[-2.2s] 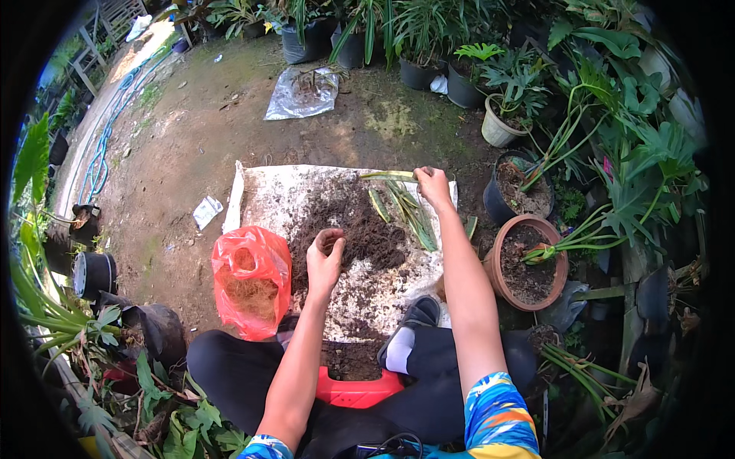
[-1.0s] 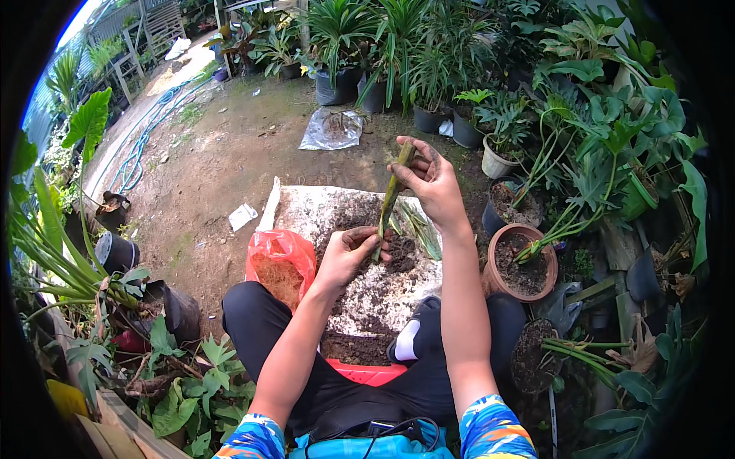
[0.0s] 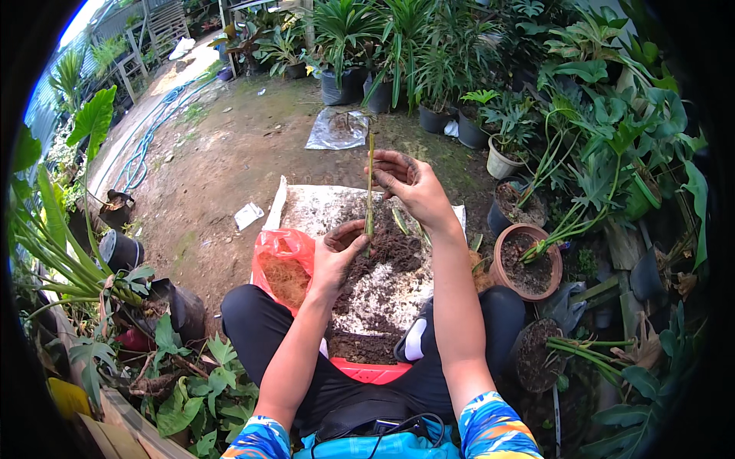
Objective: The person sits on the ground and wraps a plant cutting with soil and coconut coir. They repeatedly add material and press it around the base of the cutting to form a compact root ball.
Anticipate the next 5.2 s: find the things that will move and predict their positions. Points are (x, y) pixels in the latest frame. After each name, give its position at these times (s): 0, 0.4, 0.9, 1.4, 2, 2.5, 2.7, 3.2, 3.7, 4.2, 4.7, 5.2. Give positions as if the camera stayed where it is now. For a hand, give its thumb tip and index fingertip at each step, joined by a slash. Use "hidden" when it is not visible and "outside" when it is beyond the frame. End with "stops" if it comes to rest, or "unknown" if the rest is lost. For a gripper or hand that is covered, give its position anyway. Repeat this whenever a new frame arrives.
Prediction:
snake plant leaf cutting: (370, 189) (372, 179) (374, 179) (379, 182) (361, 181) (302, 190) (279, 200) (284, 199) (312, 193) (347, 191) (356, 199) (374, 184)
soil ball: hidden hidden hidden hidden hidden hidden hidden hidden (365, 278) (401, 239) (398, 269) (402, 270)
left hand: (365, 236)/(365, 222) (356, 229)/(350, 216) (348, 228)/(352, 216) (351, 230)/(356, 220) (363, 232)/(368, 224) (309, 229)/(319, 222) (291, 231)/(303, 225) (291, 231)/(306, 227) (317, 224)/(332, 219) (359, 221)/(362, 212) (366, 237)/(366, 224) (382, 235)/(379, 218)
right hand: (378, 172)/(373, 161) (375, 201)/(361, 182) (379, 195)/(373, 178) (375, 213)/(365, 181) (350, 210)/(357, 187) (361, 294)/(368, 282) (336, 323)/(332, 303) (346, 314)/(336, 306) (379, 260)/(367, 269) (426, 210)/(402, 216) (410, 249)/(400, 265) (414, 249)/(405, 264)

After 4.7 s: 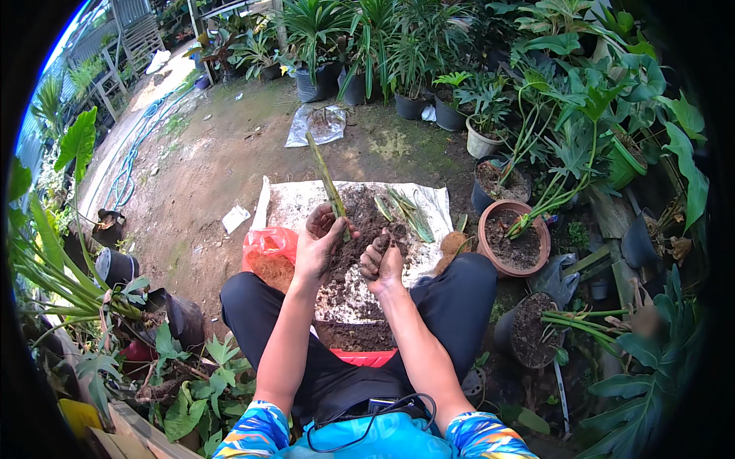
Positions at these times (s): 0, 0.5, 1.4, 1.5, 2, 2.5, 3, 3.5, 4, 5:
snake plant leaf cutting: (328, 186) (345, 171) (330, 212) (332, 210) (350, 218) (377, 251) (343, 230) (361, 240) (354, 214) (344, 203)
soil ball: (378, 249) (381, 249) (369, 252) (371, 252) (377, 258) (382, 255) (378, 251) (374, 248) (369, 246) (360, 255)
left hand: (341, 219)/(340, 208) (357, 217)/(353, 201) (365, 238)/(356, 228) (366, 238)/(357, 228) (378, 242)/(371, 232) (390, 265)/(392, 252) (374, 238)/(366, 227) (387, 255)/(383, 245) (371, 240)/(367, 230) (369, 232)/(371, 221)
right hand: (388, 229)/(379, 245) (391, 229)/(383, 244) (386, 229)/(373, 220) (388, 228)/(374, 221) (395, 228)/(379, 225) (416, 234)/(399, 247) (393, 231)/(384, 223) (413, 234)/(394, 241) (392, 227)/(379, 226) (374, 233)/(361, 233)

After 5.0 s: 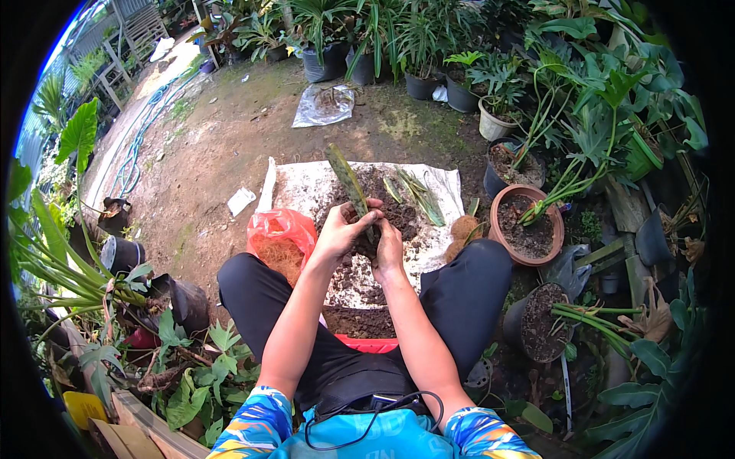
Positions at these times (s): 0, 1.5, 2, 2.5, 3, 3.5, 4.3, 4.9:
snake plant leaf cutting: (349, 184) (353, 198) (368, 198) (358, 196) (388, 211) (394, 186) (376, 189) (373, 187)
soil ball: (366, 239) (377, 231) (380, 234) (384, 234) (387, 238) (380, 231) (380, 232) (386, 235)
left hand: (376, 214)/(378, 203) (380, 238)/(380, 215) (390, 235)/(385, 221) (380, 221)/(377, 205) (402, 236)/(394, 228) (386, 237)/(382, 215) (392, 226)/(382, 222) (383, 224)/(379, 221)
right hand: (381, 215)/(368, 215) (400, 212)/(389, 209) (415, 212)/(395, 223) (403, 216)/(384, 209) (429, 219)/(409, 233) (408, 215)/(390, 210) (418, 217)/(391, 219) (423, 210)/(392, 219)

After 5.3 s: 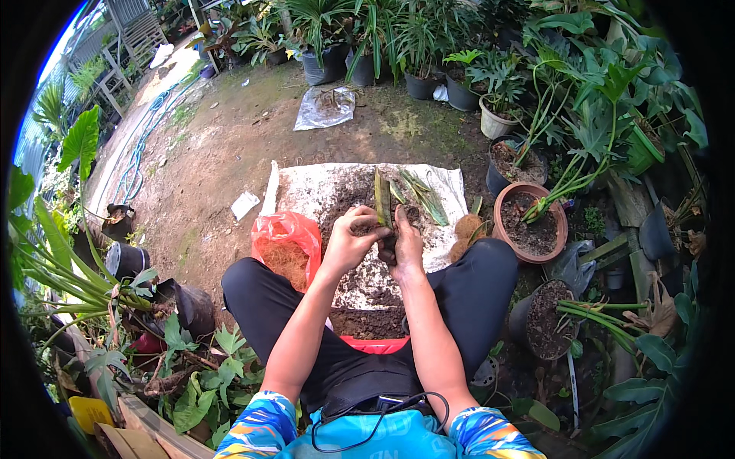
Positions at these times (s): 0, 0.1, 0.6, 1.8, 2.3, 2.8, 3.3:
snake plant leaf cutting: (380, 199) (383, 198) (354, 163) (296, 191) (284, 200) (322, 184) (340, 184)
soil ball: (382, 241) (383, 241) (359, 221) (307, 239) (299, 249) (327, 242) (340, 240)
left hand: (387, 231)/(379, 227) (388, 232)/(381, 228) (353, 200)/(361, 199) (293, 215)/(310, 218) (281, 226)/(301, 230) (313, 214)/(333, 222) (331, 213)/(350, 217)
right hand: (402, 206)/(384, 222) (402, 206)/(383, 222) (360, 229)/(364, 199) (361, 300)/(367, 281) (357, 309)/(353, 308) (379, 301)/(387, 285) (385, 317)/(374, 310)

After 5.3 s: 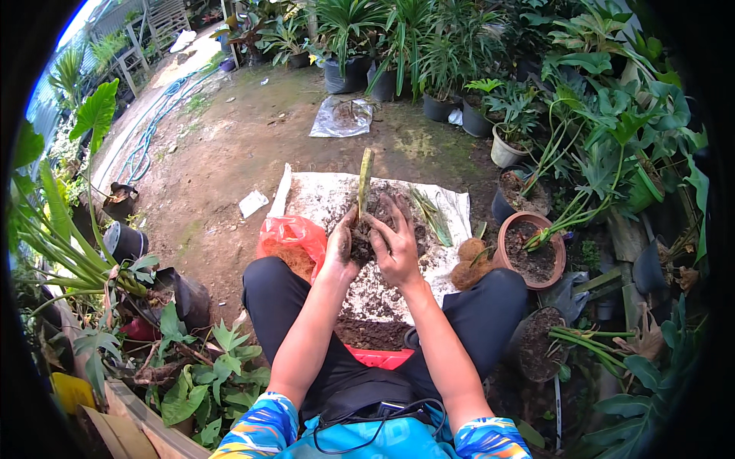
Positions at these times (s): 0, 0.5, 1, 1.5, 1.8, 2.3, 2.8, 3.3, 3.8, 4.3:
snake plant leaf cutting: (364, 181) (383, 184) (379, 191) (379, 192) (383, 189) (383, 190) (395, 193) (409, 192) (426, 179) (431, 183)
soil ball: (362, 241) (371, 243) (377, 250) (374, 247) (377, 249) (377, 251) (378, 256) (389, 253) (406, 238) (417, 249)
left hand: (350, 210)/(365, 214) (355, 210)/(377, 215) (363, 210)/(387, 224) (362, 213)/(380, 219) (361, 209)/(387, 219) (362, 208)/(384, 223) (363, 215)/(390, 226) (378, 214)/(399, 220) (398, 202)/(414, 208) (404, 210)/(416, 214)
right hand: (371, 236)/(366, 219) (382, 240)/(375, 228) (378, 248)/(379, 232) (373, 252)/(375, 240) (387, 243)/(387, 231) (388, 244)/(388, 234) (388, 244)/(378, 233) (389, 245)/(388, 236) (412, 235)/(411, 220) (426, 241)/(420, 227)

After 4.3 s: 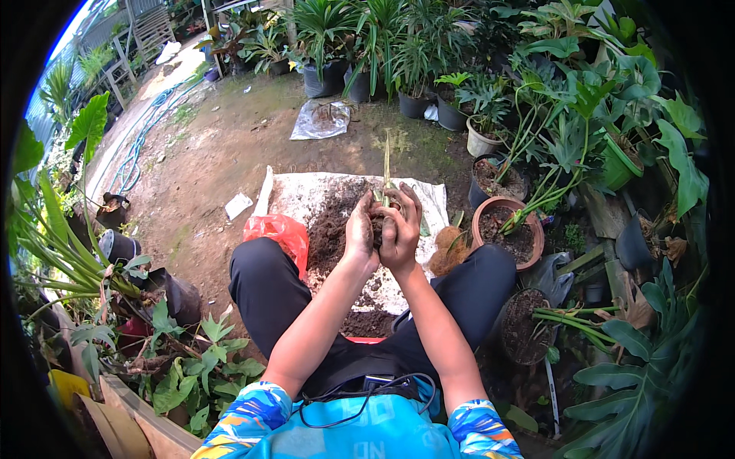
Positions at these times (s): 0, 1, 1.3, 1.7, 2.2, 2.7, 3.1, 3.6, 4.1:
snake plant leaf cutting: (387, 166) (388, 168) (386, 166) (374, 167) (364, 163) (369, 171) (329, 171) (311, 171) (293, 179)
soil ball: (378, 228) (362, 233) (362, 226) (356, 226) (353, 221) (356, 227) (338, 214) (309, 225) (299, 231)
left hand: (365, 194)/(378, 197) (352, 195)/(378, 199) (353, 196)/(368, 201) (346, 188)/(361, 197) (341, 191)/(358, 193) (346, 196)/(363, 202) (325, 186)/(343, 190) (290, 192)/(313, 199) (276, 204)/(308, 206)
right hand: (382, 218)/(379, 207) (355, 230)/(360, 219) (356, 224)/(360, 217) (360, 213)/(360, 209) (356, 209)/(355, 207) (346, 222)/(350, 220) (380, 160)/(377, 161) (378, 282)/(384, 268) (356, 285)/(362, 272)

